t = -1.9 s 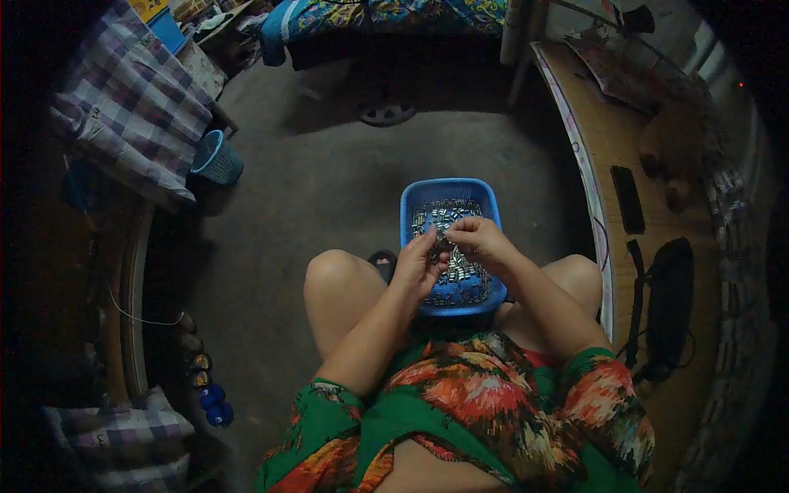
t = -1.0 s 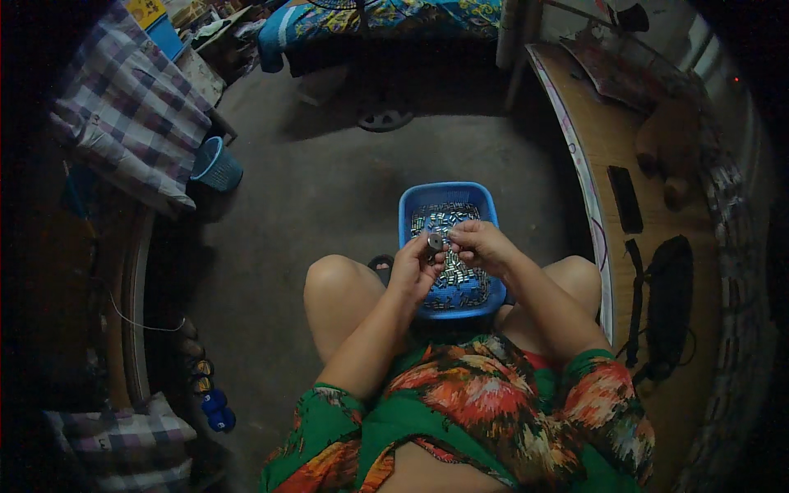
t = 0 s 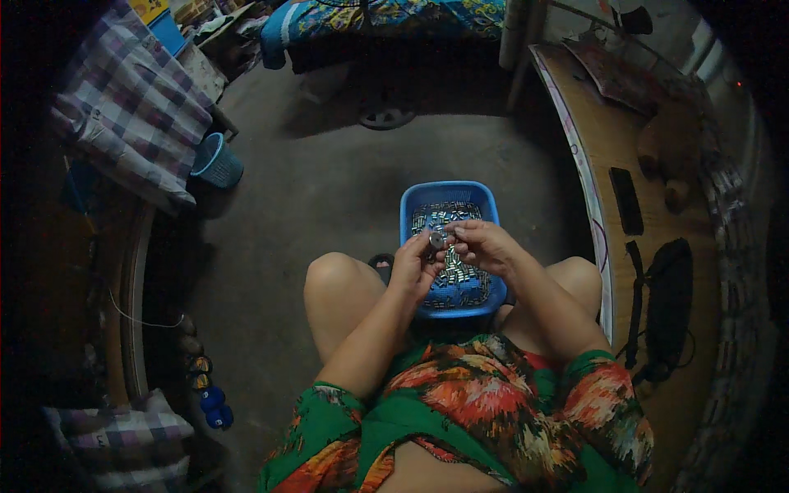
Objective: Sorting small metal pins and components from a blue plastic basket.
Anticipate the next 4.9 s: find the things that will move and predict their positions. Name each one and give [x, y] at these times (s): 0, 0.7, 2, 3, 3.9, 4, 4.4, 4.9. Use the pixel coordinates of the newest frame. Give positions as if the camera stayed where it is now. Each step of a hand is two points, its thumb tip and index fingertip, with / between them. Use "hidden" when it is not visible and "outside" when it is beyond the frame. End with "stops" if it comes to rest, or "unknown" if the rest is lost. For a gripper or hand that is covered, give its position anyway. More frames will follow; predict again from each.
right hand: [458, 229]/[452, 229] [458, 233]/[449, 228] [449, 240]/[446, 238] [447, 239]/[450, 246] [446, 239]/[450, 243] [448, 237]/[451, 243] [458, 231]/[452, 231] [457, 234]/[450, 234]

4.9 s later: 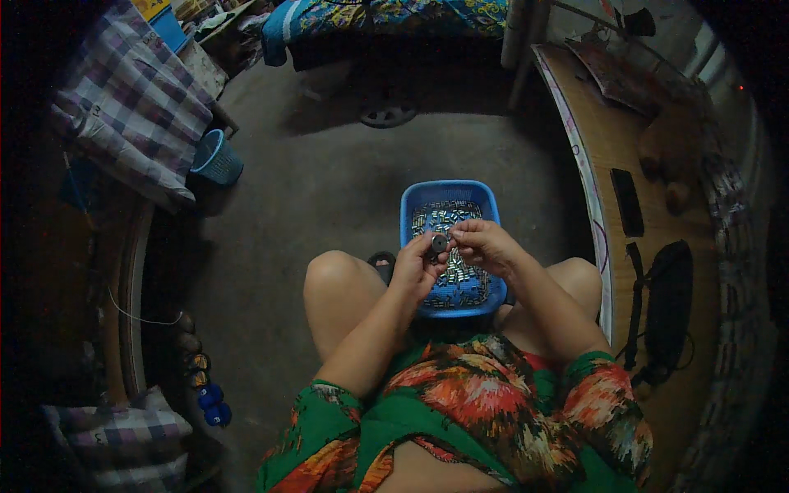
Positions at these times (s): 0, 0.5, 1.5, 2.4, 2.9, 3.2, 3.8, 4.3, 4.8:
round gray metal disc with center hole: [440, 243] [440, 242] [440, 242] [435, 244] [435, 242] [428, 241] [427, 241] [440, 239] [447, 227]
left hand: [428, 232]/[441, 236] [428, 230]/[440, 236] [431, 228]/[440, 237] [422, 230]/[434, 238] [422, 230]/[434, 237] [417, 231]/[431, 239] [418, 230]/[431, 237] [433, 222]/[444, 231] [436, 213]/[453, 223]
right hand: [458, 233]/[452, 233] [456, 233]/[451, 233] [449, 238]/[450, 237] [456, 233]/[454, 239] [457, 234]/[453, 232] [450, 231]/[447, 231] [441, 241]/[440, 241] [452, 231]/[456, 235] [462, 212]/[463, 218]

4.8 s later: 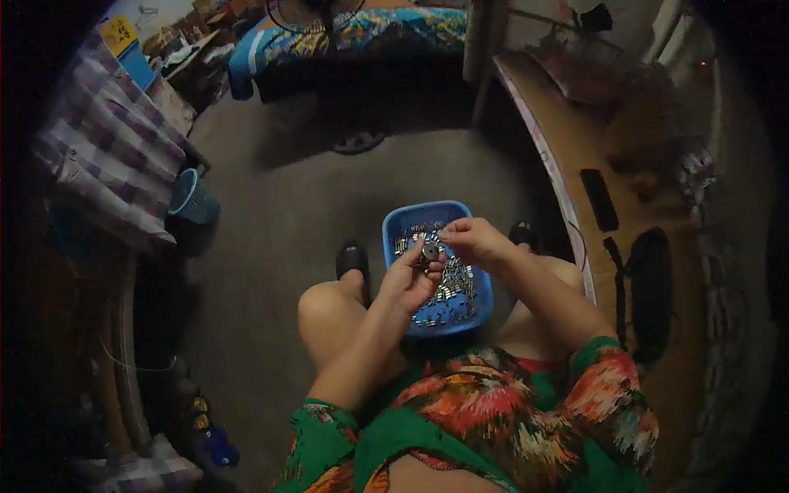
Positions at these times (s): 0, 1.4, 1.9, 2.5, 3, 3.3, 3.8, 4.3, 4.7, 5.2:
round gray metal disc with center hole: [430, 250] [435, 273] [435, 271] [433, 272] [431, 270] [428, 269] [427, 269] [432, 271] stops
left hand: [418, 238]/[435, 246] [426, 264]/[435, 266] [425, 264]/[434, 265] [424, 264]/[436, 265] [419, 261]/[433, 261] [416, 261]/[429, 263] [414, 260]/[427, 261] [419, 261]/[432, 263] stops
right hand: [443, 235]/[445, 239] [441, 271]/[443, 272] [441, 269]/[443, 269] [441, 272]/[445, 270] [446, 258]/[447, 263] [451, 257]/[444, 255] [447, 251]/[439, 253] [452, 251]/[446, 254] [450, 257]/[446, 258] [444, 269]/[439, 266]

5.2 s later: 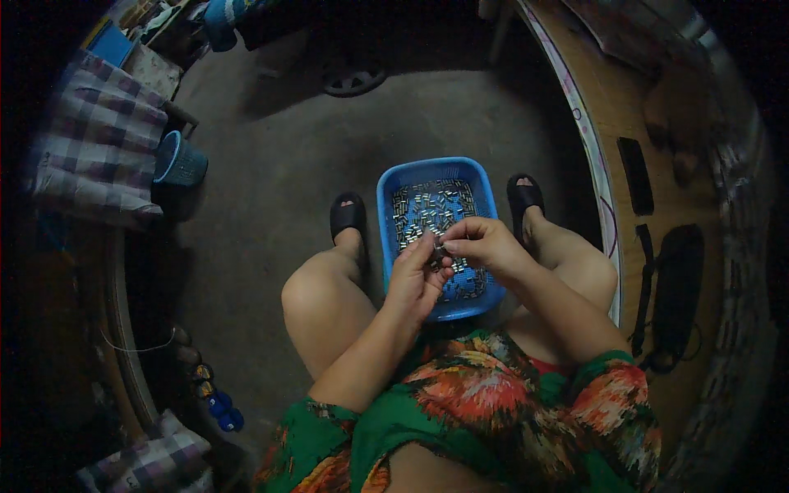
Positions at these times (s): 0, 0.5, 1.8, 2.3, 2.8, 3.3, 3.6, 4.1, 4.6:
round gray metal disc with center hole: [439, 248] [440, 249] hidden hidden [437, 241] [436, 228] [437, 242] stops
left hand: [424, 232]/[438, 239] [430, 237]/[442, 242] [429, 238]/[441, 243] [422, 243]/[430, 247] [424, 239]/[437, 241] [421, 219]/[439, 220] [425, 228]/[439, 232] stops
right hand: [450, 246]/[444, 240] [450, 242]/[448, 236] [470, 258]/[458, 250] [463, 254]/[452, 254] [443, 260]/[431, 247] [446, 267]/[443, 256] [516, 161]/[506, 155] [526, 218]/[524, 218] [526, 217]/[523, 218]

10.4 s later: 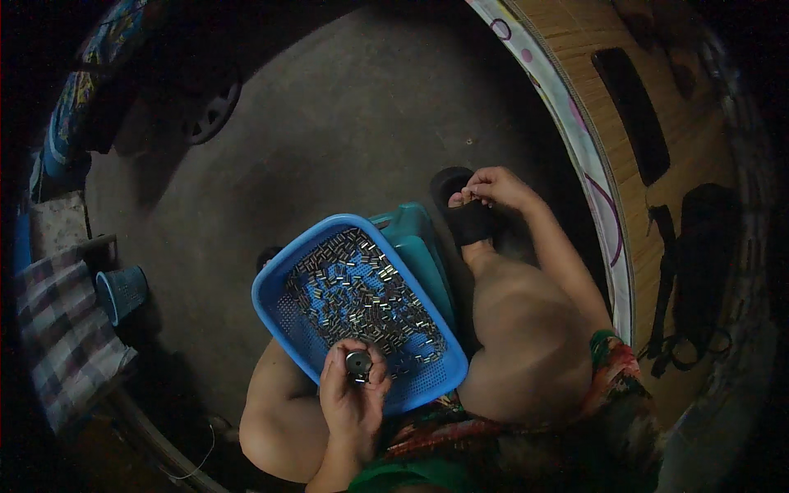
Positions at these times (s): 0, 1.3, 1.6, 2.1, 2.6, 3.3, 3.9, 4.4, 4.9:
round gray metal disc with center hole: [359, 362] [351, 368] [342, 361] [329, 355] hidden hidden [315, 338] [336, 342] [333, 343]
left hand: [333, 351]/[356, 348] [326, 357]/[348, 351] [316, 354]/[338, 346] [294, 349]/[314, 340] [357, 345]/[349, 326] [368, 373]/[349, 356] [276, 332]/[304, 324] [315, 334]/[334, 331] [313, 345]/[326, 331]
right hand: [473, 189]/[469, 192] [482, 191]/[479, 189] [459, 183]/[448, 180] [351, 313]/[348, 327] [348, 257]/[331, 271] [353, 261]/[341, 274] [341, 316]/[339, 320] [371, 346]/[374, 342] [358, 341]/[355, 328]

